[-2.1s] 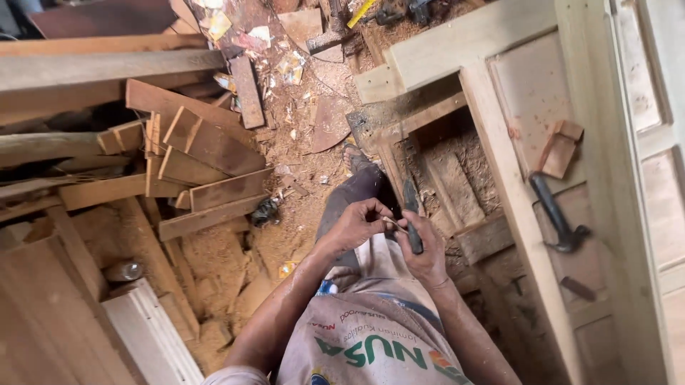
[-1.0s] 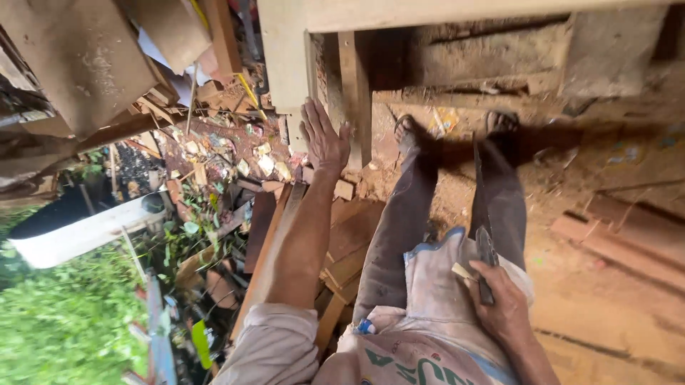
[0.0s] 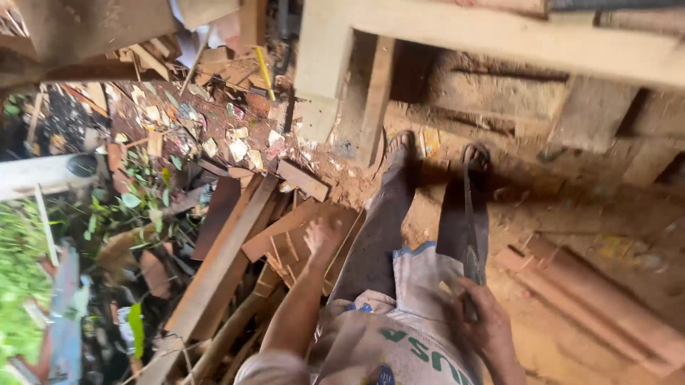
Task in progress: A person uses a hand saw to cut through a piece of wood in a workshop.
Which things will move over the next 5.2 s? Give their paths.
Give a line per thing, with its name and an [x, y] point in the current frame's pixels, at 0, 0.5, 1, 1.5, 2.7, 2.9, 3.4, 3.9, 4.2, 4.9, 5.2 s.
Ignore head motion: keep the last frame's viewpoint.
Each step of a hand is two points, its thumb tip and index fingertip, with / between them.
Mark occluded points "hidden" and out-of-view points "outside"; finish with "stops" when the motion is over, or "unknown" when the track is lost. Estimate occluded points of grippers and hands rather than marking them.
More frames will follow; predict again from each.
hand saw with dark handle: [470, 244] [411, 213] [353, 169] [409, 165] [499, 334] [510, 356] [537, 367] outside outside outside outside
small thin strip of wood: [448, 289] [401, 265] [300, 202] [342, 145] hidden hidden hidden hidden outside hidden hidden
left hand: [336, 217]/[325, 214] [396, 273]/[410, 260] [298, 208]/[298, 203] [342, 149]/[344, 146] [406, 191]/[403, 188] [488, 199]/[468, 202] [619, 232]/[597, 210] outside outside outside outside
right hand: [460, 301]/[460, 280] [419, 272]/[415, 256] [372, 237]/[370, 215] [420, 234]/[422, 217] [495, 340]/[494, 340] [512, 355]/[511, 358] [534, 371]/[525, 368] outside outside outside outside

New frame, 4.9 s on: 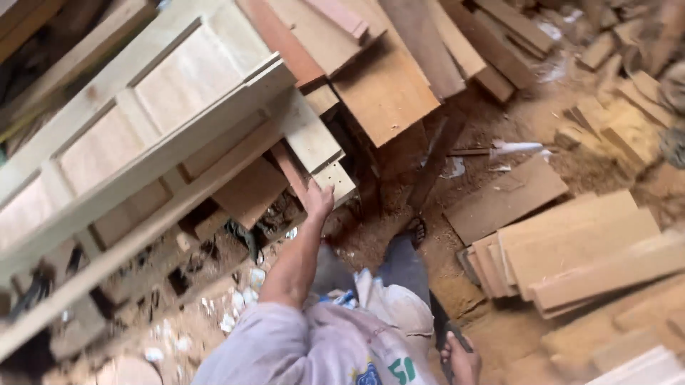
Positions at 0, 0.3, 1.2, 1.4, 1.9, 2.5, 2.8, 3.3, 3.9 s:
hand saw with dark handle: [443, 324] [524, 290] outside outside outside [359, 109] [346, 90] [373, 82] [389, 49]
left hand: [331, 185]/[311, 180] [327, 178]/[308, 177] [324, 184]/[319, 195] [323, 185]/[316, 204] [340, 190]/[344, 211] [415, 163]/[404, 169] [335, 176]/[321, 193] [305, 154]/[312, 167] [312, 166]/[319, 181]
right hand: [448, 333]/[449, 335] [525, 296]/[522, 309] [521, 29]/[532, 8] outside outside [406, 82]/[388, 70] [396, 70]/[379, 53] [429, 71]/[411, 53] [443, 32]/[428, 12]

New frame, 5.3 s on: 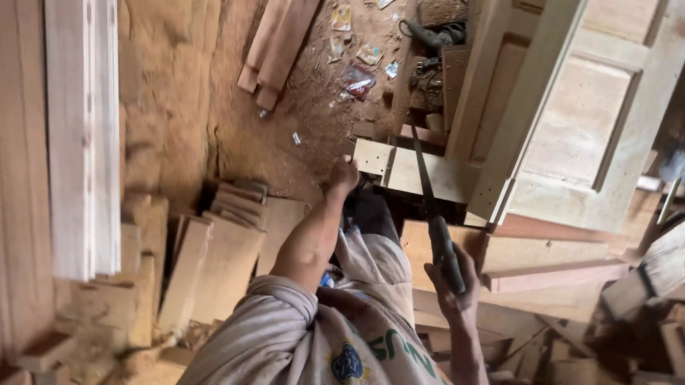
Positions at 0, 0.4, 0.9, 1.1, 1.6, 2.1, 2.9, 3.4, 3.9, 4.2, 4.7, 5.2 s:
hand saw with dark handle: [432, 209] [429, 204] [426, 182] [419, 182] [408, 179] [382, 164] [377, 148] [380, 148] [381, 148] [378, 141] [355, 150] [343, 151]
small thin strip of wood: hidden hidden hidden hidden hidden [341, 157] [344, 153] [347, 154] [348, 158] [343, 158] [344, 162] [350, 167]
right hand: [433, 266]/[451, 245] [442, 244]/[453, 227] [441, 219]/[450, 205] [434, 218]/[445, 201] [429, 212]/[439, 194] [417, 190]/[413, 182] [414, 159]/[401, 145] [412, 157]/[400, 143] [421, 157]/[409, 145] [419, 146]/[410, 131] [390, 157]/[379, 144] [374, 155]/[365, 144]

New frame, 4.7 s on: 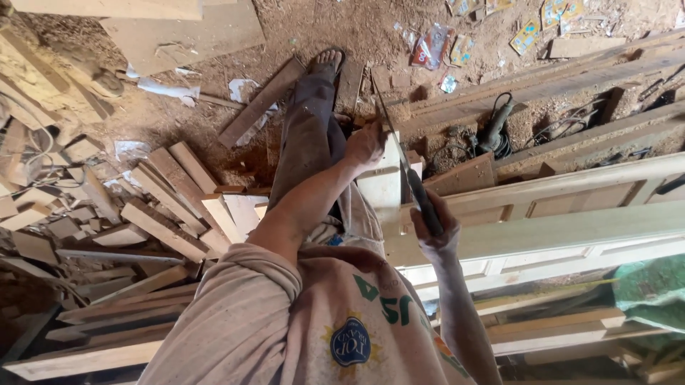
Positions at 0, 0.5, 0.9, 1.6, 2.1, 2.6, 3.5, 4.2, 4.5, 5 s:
hand saw with dark handle: [407, 166] [398, 146] [392, 129] [415, 179] [416, 187] [416, 186] [395, 146] [413, 191] [390, 137] [390, 136]
left hand: [390, 135]/[382, 132] [389, 136]/[381, 134] [391, 138]/[382, 138] [381, 147]/[384, 138] [388, 141]/[383, 140] [390, 140]/[382, 141] [388, 141]/[381, 140] [385, 143]/[384, 137] [384, 143]/[381, 138] [388, 136]/[383, 134]
right hand: [416, 211]/[425, 195] [408, 187]/[417, 174] [398, 171]/[407, 156] [425, 225]/[434, 209] [423, 231]/[435, 216] [424, 235]/[437, 218] [405, 187]/[416, 170] [429, 247]/[442, 228] [395, 166]/[404, 152] [393, 165]/[403, 144]

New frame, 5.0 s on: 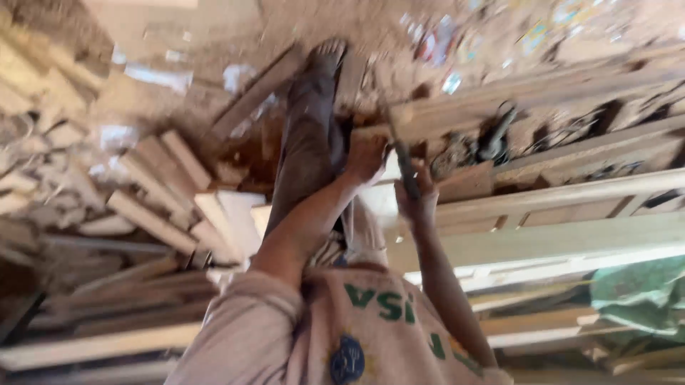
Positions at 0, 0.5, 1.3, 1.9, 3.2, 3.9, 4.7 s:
hand saw with dark handle: [398, 148] [397, 161] [410, 206] [404, 194] [402, 193] [408, 227] [397, 164]
left hand: [394, 145]/[390, 142] [397, 151]/[403, 141] [386, 158]/[386, 143] [384, 158]/[382, 147] [379, 157]/[380, 144] [382, 160]/[380, 147] [383, 160]/[376, 150]
right hand: [398, 177]/[410, 158] [303, 127]/[303, 97] [418, 255]/[429, 232] [407, 231]/[421, 213] [403, 227]/[414, 207] [414, 279]/[422, 254] [397, 206]/[407, 187]

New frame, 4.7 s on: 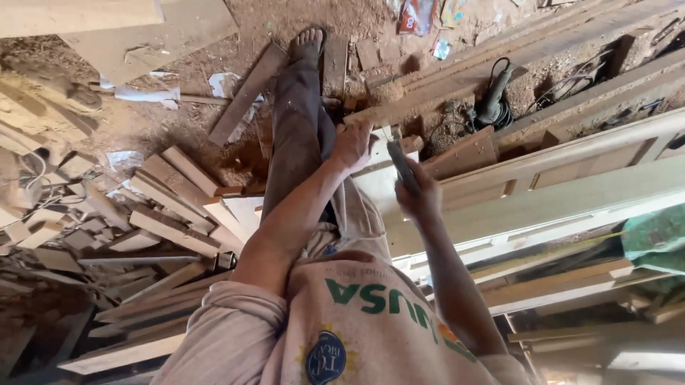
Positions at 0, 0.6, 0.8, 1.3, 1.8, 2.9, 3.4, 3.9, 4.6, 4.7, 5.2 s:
hand saw with dark handle: [390, 144] [406, 191] [387, 150] [396, 163] [388, 149] [391, 154] [391, 151] [394, 154] [402, 188] [409, 195] [410, 196]
small thin strip of wood: [359, 119] [362, 120] [363, 126] [384, 86] [391, 84] [393, 88] [390, 83] [393, 81] [392, 92] [389, 80] [390, 78]
left hand: [378, 143]/[370, 134] [374, 142]/[368, 133] [374, 140]/[367, 130] [393, 123]/[391, 121] [394, 125]/[388, 122] [393, 118]/[388, 121] [393, 122]/[390, 124] [395, 124]/[393, 123] [402, 119]/[400, 116] [397, 118]/[394, 118] [397, 117]/[397, 119]
right hand: [398, 187]/[405, 166] [414, 240]/[421, 218] [395, 185]/[402, 162] [405, 210]/[411, 185] [393, 183]/[401, 160] [396, 191]/[406, 167] [397, 194]/[404, 171] [399, 199]/[407, 174] [410, 227]/[416, 204] [418, 246]/[423, 223] [419, 249]/[423, 225]

